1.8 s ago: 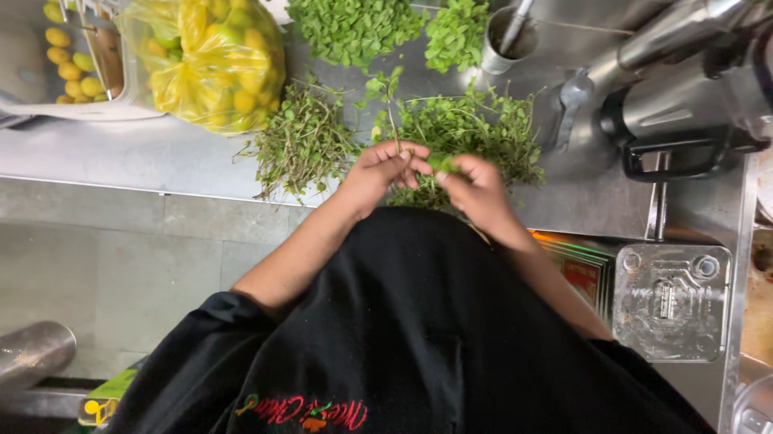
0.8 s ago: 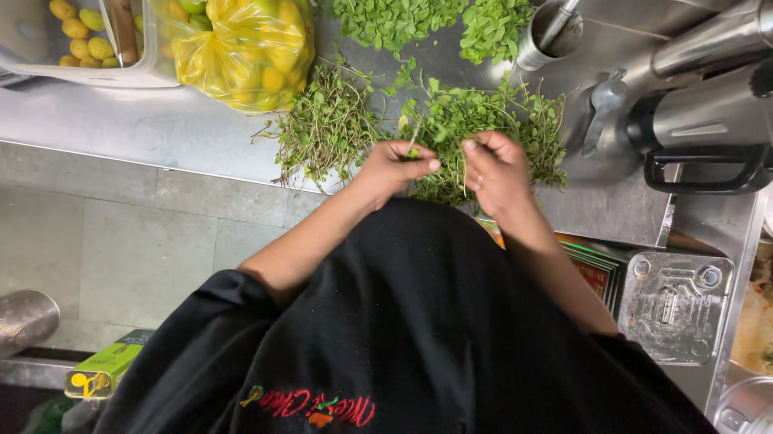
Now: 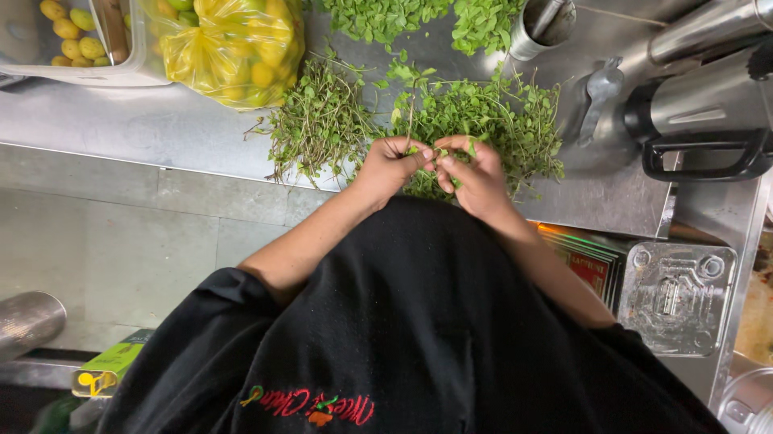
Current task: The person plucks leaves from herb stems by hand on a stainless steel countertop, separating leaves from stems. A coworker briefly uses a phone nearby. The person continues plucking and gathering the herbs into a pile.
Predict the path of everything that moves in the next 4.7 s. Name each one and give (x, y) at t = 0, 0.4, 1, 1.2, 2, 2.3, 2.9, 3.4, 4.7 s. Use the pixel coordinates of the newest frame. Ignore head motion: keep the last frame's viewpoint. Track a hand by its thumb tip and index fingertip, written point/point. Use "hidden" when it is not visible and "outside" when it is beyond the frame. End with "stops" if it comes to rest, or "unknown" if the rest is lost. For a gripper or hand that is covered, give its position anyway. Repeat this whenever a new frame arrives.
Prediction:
long herb sprig: (411, 118) (397, 119) (391, 113) (402, 121) (434, 165) (436, 158) (436, 170) (429, 165) (421, 161)
handful of plucked leaves: (459, 154) (470, 170) (473, 160) (471, 160) (460, 174) (473, 162) (487, 165) (516, 152) hidden
left hand: (429, 156)/(432, 157) (417, 152)/(417, 153) (405, 155)/(404, 159) (408, 162)/(406, 166) (417, 188)/(417, 182) (416, 190)/(415, 184) (415, 189)/(414, 185) (414, 185)/(413, 181) (399, 161)/(396, 164)
right hand: (447, 160)/(441, 151) (466, 152)/(464, 148) (458, 159)/(455, 156) (458, 161)/(454, 159) (458, 147)/(445, 152) (475, 134)/(464, 137) (482, 148)/(471, 145) (519, 136)/(516, 136) (470, 172)/(465, 179)

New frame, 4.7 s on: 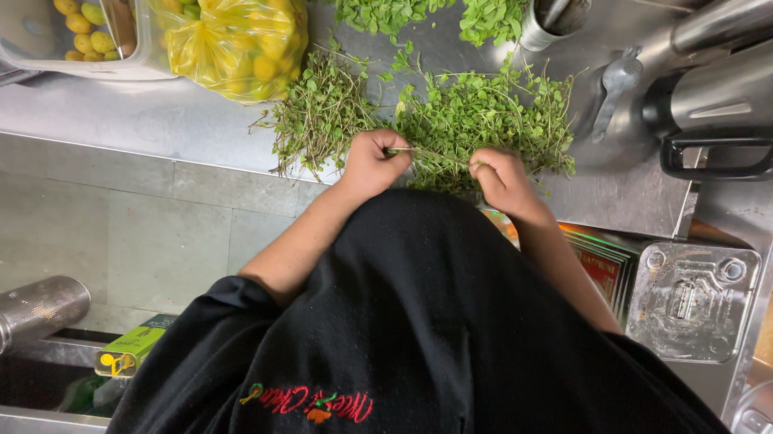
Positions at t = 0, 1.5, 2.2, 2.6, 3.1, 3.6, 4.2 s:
pile of leafy herb sprigs: (481, 125) (481, 125) (481, 125) (469, 114) (497, 123) (487, 118) (490, 130)
handful of plucked leaves: hidden (507, 136) outside hidden hidden hidden hidden
left hand: (407, 154)/(404, 157) (359, 130)/(352, 118) (359, 138)/(357, 130) (384, 142)/(383, 140) (402, 152)/(400, 149) (400, 154)/(397, 153) (393, 156)/(391, 155)
right hand: (479, 165)/(474, 172) (483, 128)/(491, 123) outside (433, 151)/(464, 97) (508, 130)/(504, 102) (518, 126)/(530, 112) (492, 132)/(499, 133)

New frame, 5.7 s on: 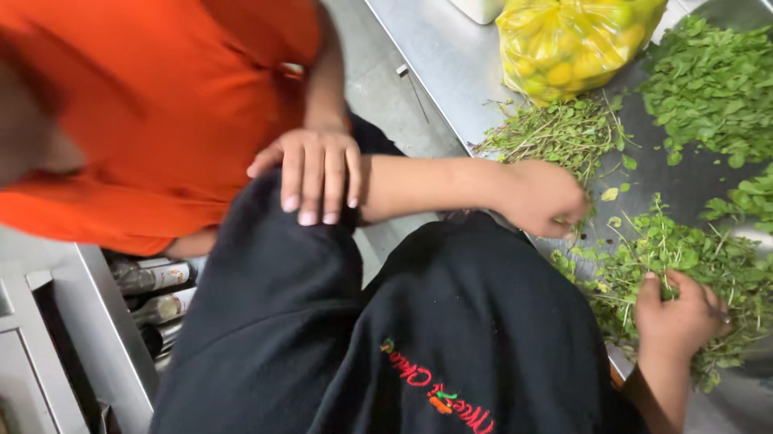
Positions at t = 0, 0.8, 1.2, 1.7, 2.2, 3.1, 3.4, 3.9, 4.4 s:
leafy herb sprig: hidden hidden hidden hidden outside (744, 290) outside outside (730, 306)
left hand: (562, 237)/(558, 222) (601, 271)/(606, 263) (629, 278)/(623, 272) (638, 274)/(632, 271) (627, 282)/(623, 275) (608, 290)/(617, 278) (603, 277)/(612, 266) (611, 272)/(623, 259) (678, 314)/(671, 303)
right hand: (656, 292)/(666, 288) (707, 292)/(718, 293) (699, 269)/(705, 270) (772, 326)/outside outside (728, 282)/(739, 282) outside outside (738, 322)/(745, 315)

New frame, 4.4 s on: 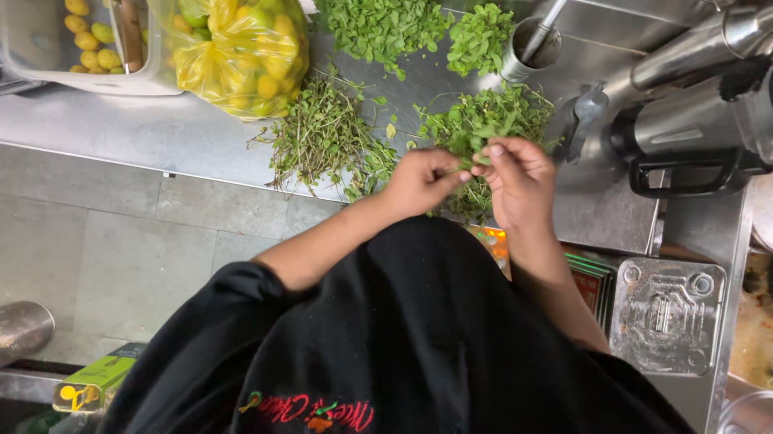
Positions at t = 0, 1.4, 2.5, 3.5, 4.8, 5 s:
leafy herb sprig: (483, 145) (456, 151) (454, 161) (437, 179) stops
left hand: (467, 177)/(459, 172) (438, 176)/(435, 183) (442, 172)/(435, 180) (435, 191)/(432, 190) (428, 173)/(427, 176) (428, 173)/(426, 175)
right hand: (493, 151)/(493, 143) (505, 148)/(504, 148) (455, 171)/(467, 145) (446, 180)/(446, 172) stops

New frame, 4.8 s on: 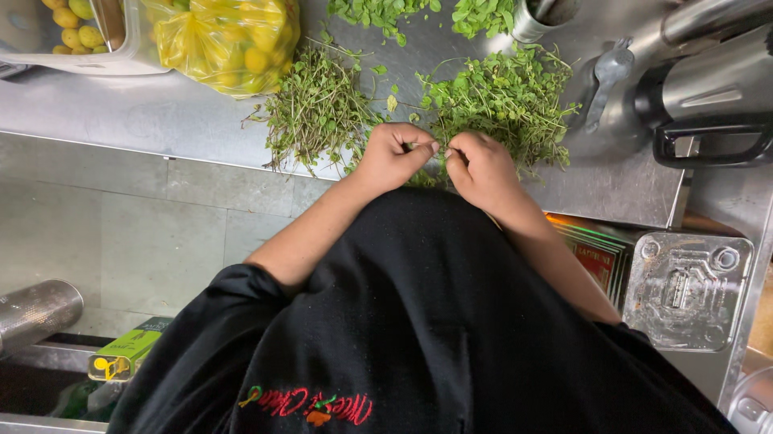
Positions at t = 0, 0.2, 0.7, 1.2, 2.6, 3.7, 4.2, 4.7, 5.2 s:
leafy herb sprig: (442, 149) (442, 150) (431, 143) hidden (412, 124) hidden hidden hidden hidden
left hand: (432, 148)/(431, 151) (431, 147)/(430, 150) (425, 140)/(428, 142) (412, 119)/(415, 118) (401, 126)/(402, 131) (324, 96)/(298, 73) (381, 119)/(353, 78) (439, 164)/(443, 150) (479, 162)/(485, 115)
right hand: (450, 153)/(453, 151) (451, 154)/(452, 151) (470, 153)/(467, 160) (440, 151)/(432, 143) (414, 135)/(415, 139) (524, 99)/(517, 104) (496, 134)/(499, 125) (510, 109)/(517, 108) (515, 140)/(517, 142)

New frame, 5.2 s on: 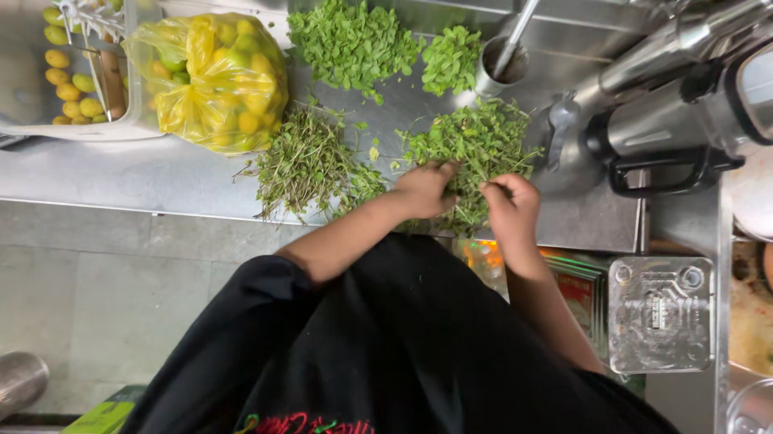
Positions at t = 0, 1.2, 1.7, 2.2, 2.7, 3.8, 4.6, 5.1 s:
small herb sprig: (452, 178) (419, 165) (420, 185) (422, 178) (417, 181) (417, 191) (422, 195) (416, 191)
left hand: (455, 205)/(456, 163) (408, 191)/(417, 171) (413, 195)/(419, 179) (414, 187)/(415, 187) (411, 181)/(409, 184) (410, 195)/(410, 196) stops
right hand: (484, 183)/(486, 185) (411, 185)/(415, 174) (420, 188)/(426, 192) (412, 202)/(417, 201) (433, 197)/(435, 204) (425, 193)/(424, 188) (440, 184)/(434, 179) (423, 185)/(428, 189)

